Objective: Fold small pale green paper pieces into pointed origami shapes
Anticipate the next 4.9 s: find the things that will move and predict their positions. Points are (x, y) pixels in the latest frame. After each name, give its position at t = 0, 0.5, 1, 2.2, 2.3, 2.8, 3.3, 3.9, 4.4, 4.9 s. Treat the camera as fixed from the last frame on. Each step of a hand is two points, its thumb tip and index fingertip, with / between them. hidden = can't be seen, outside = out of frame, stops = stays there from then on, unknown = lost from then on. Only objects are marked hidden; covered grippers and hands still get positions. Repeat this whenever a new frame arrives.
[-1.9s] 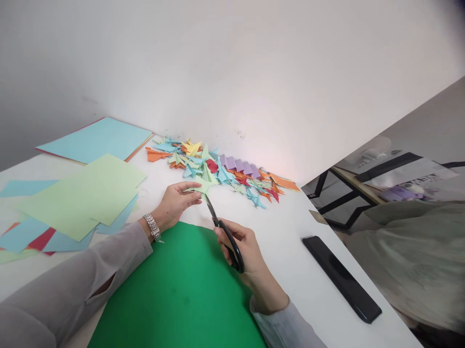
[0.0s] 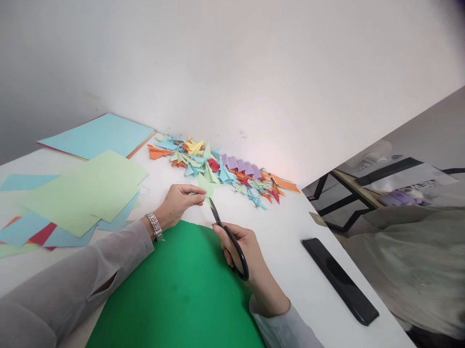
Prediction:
black-handled scissors: (225, 234) (225, 234) (225, 234) (224, 234) (224, 234) (224, 234) (224, 234) (223, 235) (224, 234) (240, 217)
right hand: (213, 224)/(211, 234) (212, 226)/(208, 231) (212, 226)/(210, 236) (212, 226)/(217, 243) (211, 226)/(216, 242) (211, 227)/(213, 240) (212, 227)/(210, 238) (211, 228)/(208, 236) (210, 229)/(209, 232) (249, 225)/(246, 210)

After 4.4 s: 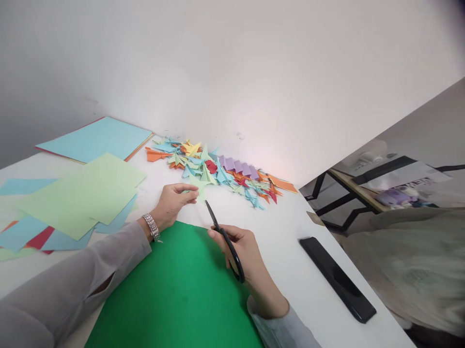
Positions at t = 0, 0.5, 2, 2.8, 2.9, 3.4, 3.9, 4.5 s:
black-handled scissors: (222, 235) (238, 217) (257, 219) stops
small pale green origami piece: (200, 189) (203, 191) (224, 225) (222, 222) stops
left hand: (202, 193)/(199, 189) (204, 197)/(200, 194) (223, 221)/(218, 227) (223, 220)/(212, 216) (223, 219)/(212, 217) (219, 222)/(220, 219) (219, 236)/(225, 224) (222, 229)/(224, 226)
right hand: (207, 230)/(206, 233) (246, 225)/(244, 211) (223, 222)/(224, 228) (227, 215)/(233, 204) (231, 213)/(234, 201) (226, 216)/(219, 217) (228, 215)/(221, 216) (221, 220)/(218, 217)

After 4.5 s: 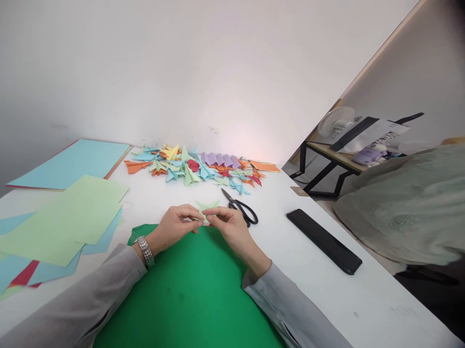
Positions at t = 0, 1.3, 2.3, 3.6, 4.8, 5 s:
left hand: (206, 223)/(208, 221) (207, 217)/(197, 220) (207, 216)/(196, 220) (205, 215)/(196, 217) (204, 211)/(193, 211) (207, 216)/(194, 213)

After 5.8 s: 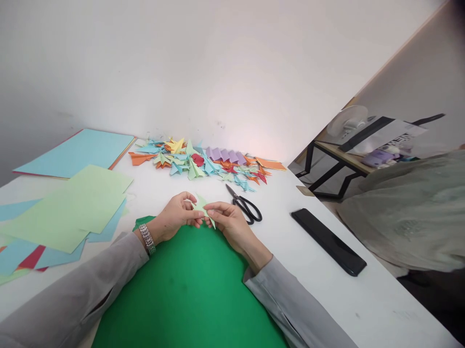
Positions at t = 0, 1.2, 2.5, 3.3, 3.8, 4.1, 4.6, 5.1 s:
small pale green origami piece: (201, 207) (205, 207) (202, 208) (204, 206) (208, 201) (206, 205) (210, 203) (210, 204)
left hand: (211, 214)/(196, 203) (209, 213)/(202, 203) (211, 216)/(201, 204) (207, 212)/(200, 203) (204, 203)/(196, 195) (210, 211)/(202, 209) (211, 215)/(207, 213) (211, 215)/(211, 212)
right hand: (207, 212)/(205, 208) (209, 215)/(209, 209) (207, 217)/(206, 215) (210, 215)/(208, 212) (214, 207)/(212, 200) (210, 208)/(204, 206) stops

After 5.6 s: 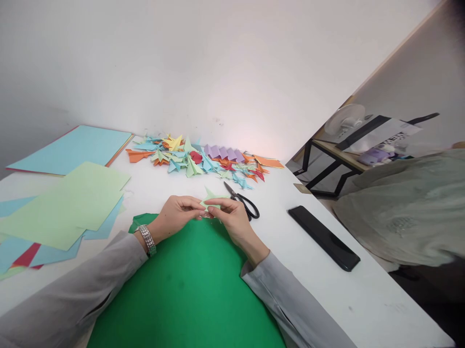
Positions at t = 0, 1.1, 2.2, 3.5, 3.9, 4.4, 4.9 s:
left hand: (209, 213)/(210, 212) (205, 209)/(202, 210) (205, 209)/(202, 210) (207, 207)/(199, 204) (206, 207)/(199, 205) (205, 204)/(198, 203) (205, 203)/(197, 201)

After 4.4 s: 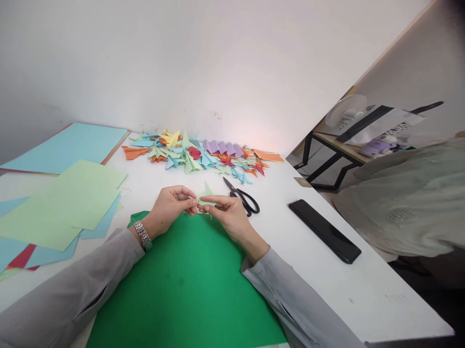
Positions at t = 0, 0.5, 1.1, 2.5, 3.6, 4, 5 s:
left hand: (203, 200)/(196, 199) (203, 198)/(195, 197) (207, 209)/(197, 197) (202, 200)/(199, 194) (205, 206)/(200, 197) (208, 210)/(200, 198) (201, 206)/(202, 192)
right hand: (202, 207)/(199, 199) (202, 207)/(200, 198) (199, 209)/(196, 202) (206, 209)/(201, 200) (205, 208)/(201, 200) (204, 207)/(198, 200) (211, 195)/(207, 182)

